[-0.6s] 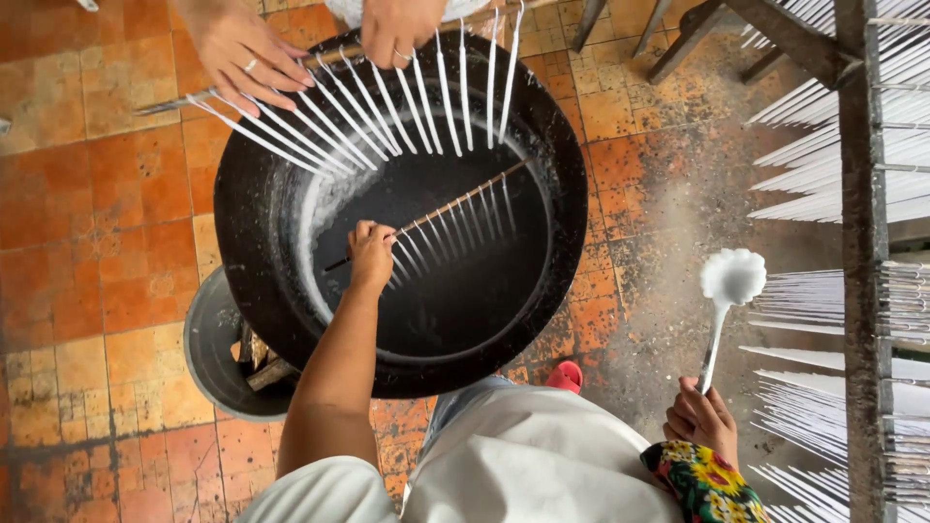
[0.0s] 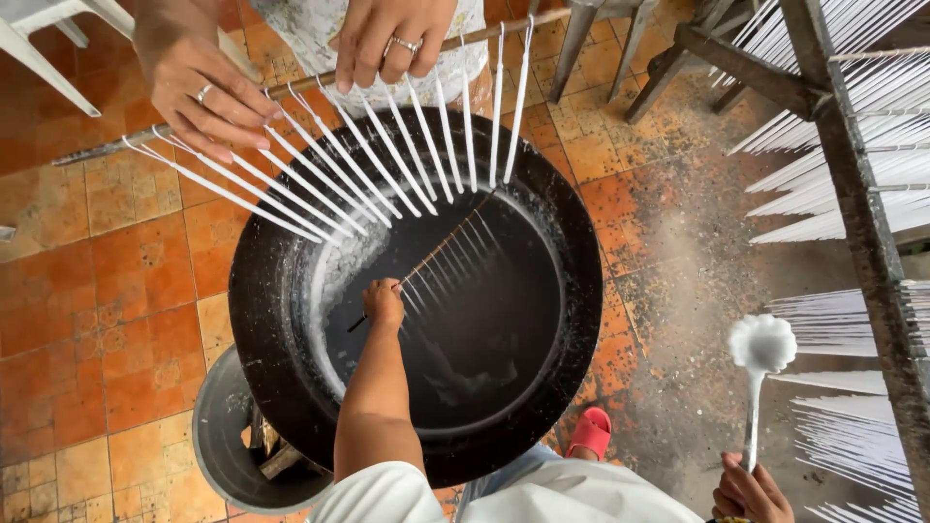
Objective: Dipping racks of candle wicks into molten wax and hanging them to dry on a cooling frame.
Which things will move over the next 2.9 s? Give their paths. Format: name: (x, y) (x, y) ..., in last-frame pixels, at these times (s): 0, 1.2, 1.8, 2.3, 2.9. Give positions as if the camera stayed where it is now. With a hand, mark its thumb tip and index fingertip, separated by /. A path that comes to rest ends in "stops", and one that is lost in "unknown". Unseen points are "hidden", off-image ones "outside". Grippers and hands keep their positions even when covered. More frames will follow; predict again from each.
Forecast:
wooden rod with hanging white candles: (443, 261) (483, 311) (511, 396) (543, 476) (504, 473)
wax-coated white ladle: (757, 375) (856, 315) outside outside outside
left hand: (395, 282)/(399, 284) (335, 361)/(331, 345) (333, 459)/(325, 441) outside/(322, 494) outside/(274, 521)
right hand: (728, 461)/(724, 461) (820, 411)/(856, 348) outside outside outside/(918, 178)

